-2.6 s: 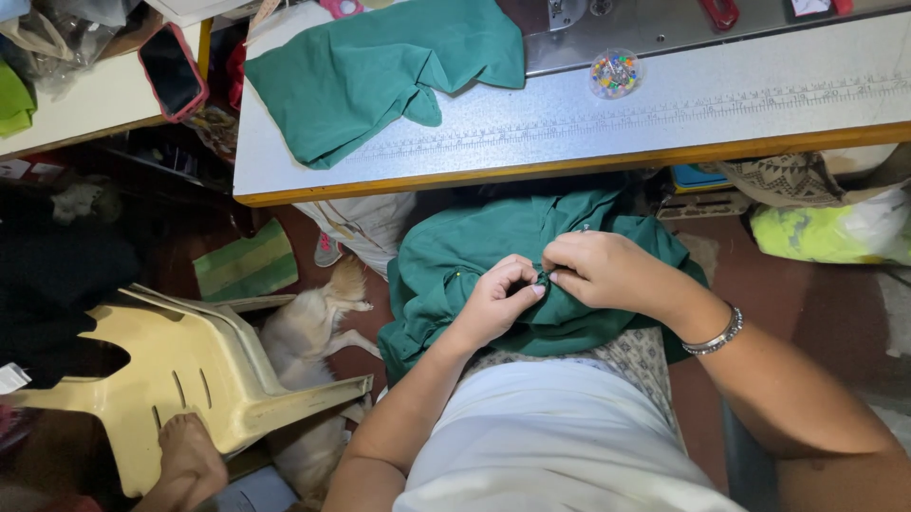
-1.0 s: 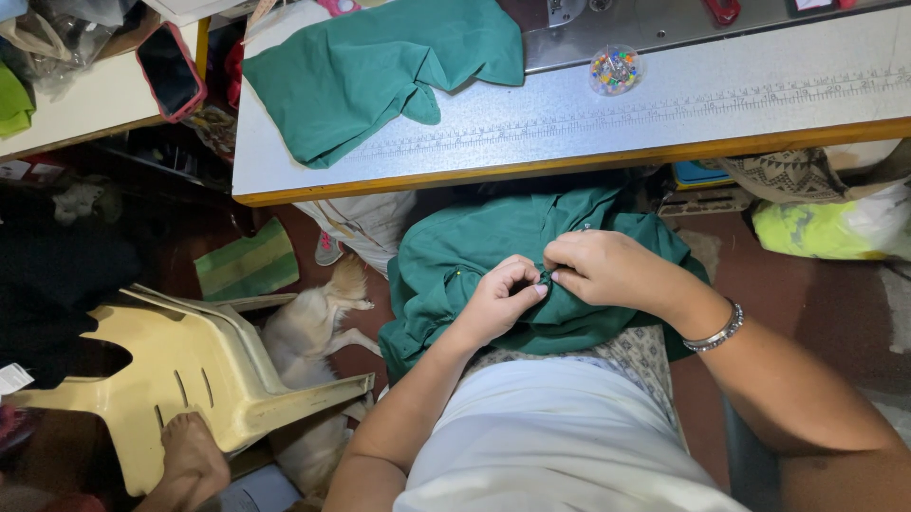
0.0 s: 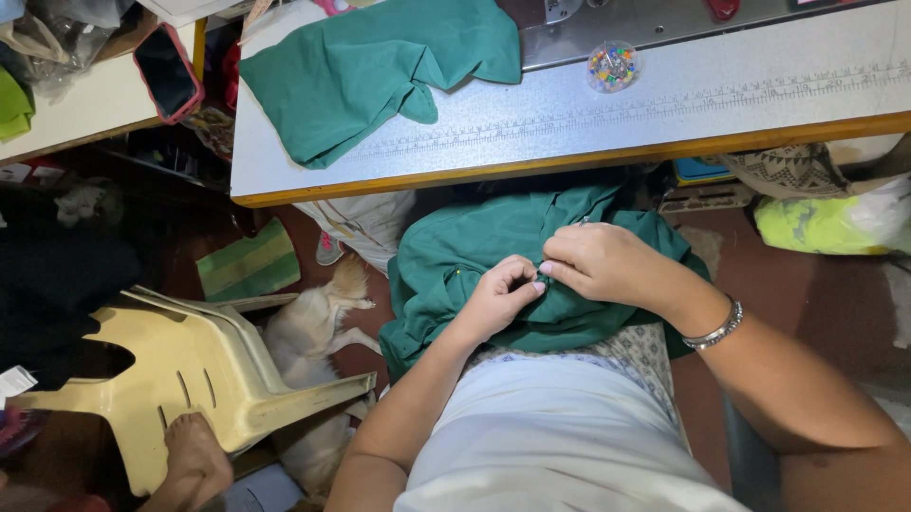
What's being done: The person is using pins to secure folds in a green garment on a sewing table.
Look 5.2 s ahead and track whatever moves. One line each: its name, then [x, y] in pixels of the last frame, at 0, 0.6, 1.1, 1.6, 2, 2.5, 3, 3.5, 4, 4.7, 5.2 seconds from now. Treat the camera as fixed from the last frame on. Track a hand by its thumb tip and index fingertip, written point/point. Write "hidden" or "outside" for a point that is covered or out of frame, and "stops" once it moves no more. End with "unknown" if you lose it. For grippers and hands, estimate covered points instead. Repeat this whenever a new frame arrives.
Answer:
left hand: [542, 285]/[534, 288] [543, 288]/[536, 290] [544, 287]/[537, 287] [542, 289]/[542, 282] [537, 290]/[545, 274] stops
right hand: [548, 263]/[555, 272] [550, 265]/[554, 272] [554, 271]/[555, 276] [560, 276]/[562, 281] stops

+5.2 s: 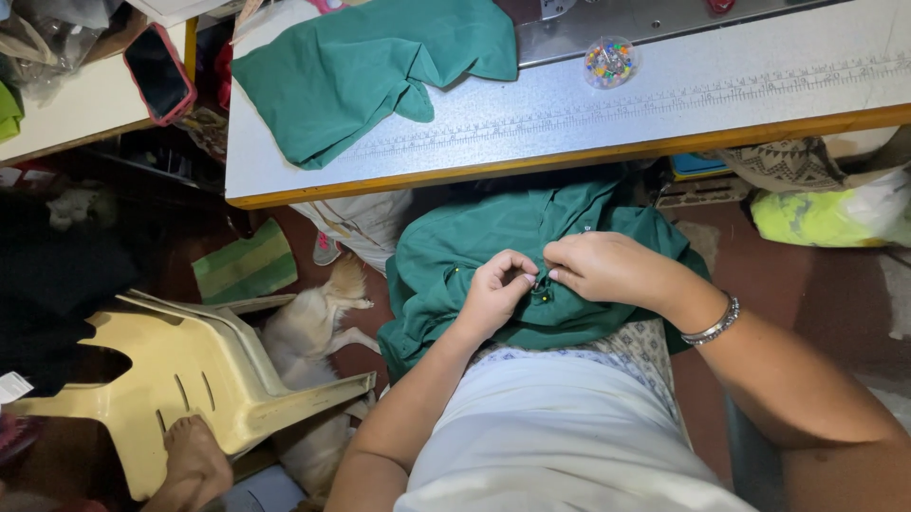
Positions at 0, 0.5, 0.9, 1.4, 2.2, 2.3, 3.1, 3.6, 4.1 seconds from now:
large dark green garment: [530, 269] [527, 270] [524, 272] [523, 276] [522, 277] [520, 275] [507, 266] [512, 260] [510, 258]
left hand: [531, 277]/[536, 273] [538, 280]/[542, 267] [510, 277]/[522, 274] [512, 287]/[513, 283] [505, 271]/[510, 278] [508, 270]/[511, 273] [539, 258]/[522, 276] [517, 212]/[527, 215] [533, 233]/[504, 254]
right hand: [556, 274]/[557, 279] [540, 258]/[554, 263] [544, 288]/[540, 274] [550, 256]/[560, 268] [542, 266]/[542, 272] [547, 254]/[547, 262] [567, 224]/[556, 229] [555, 238]/[561, 229] [576, 219]/[569, 211]

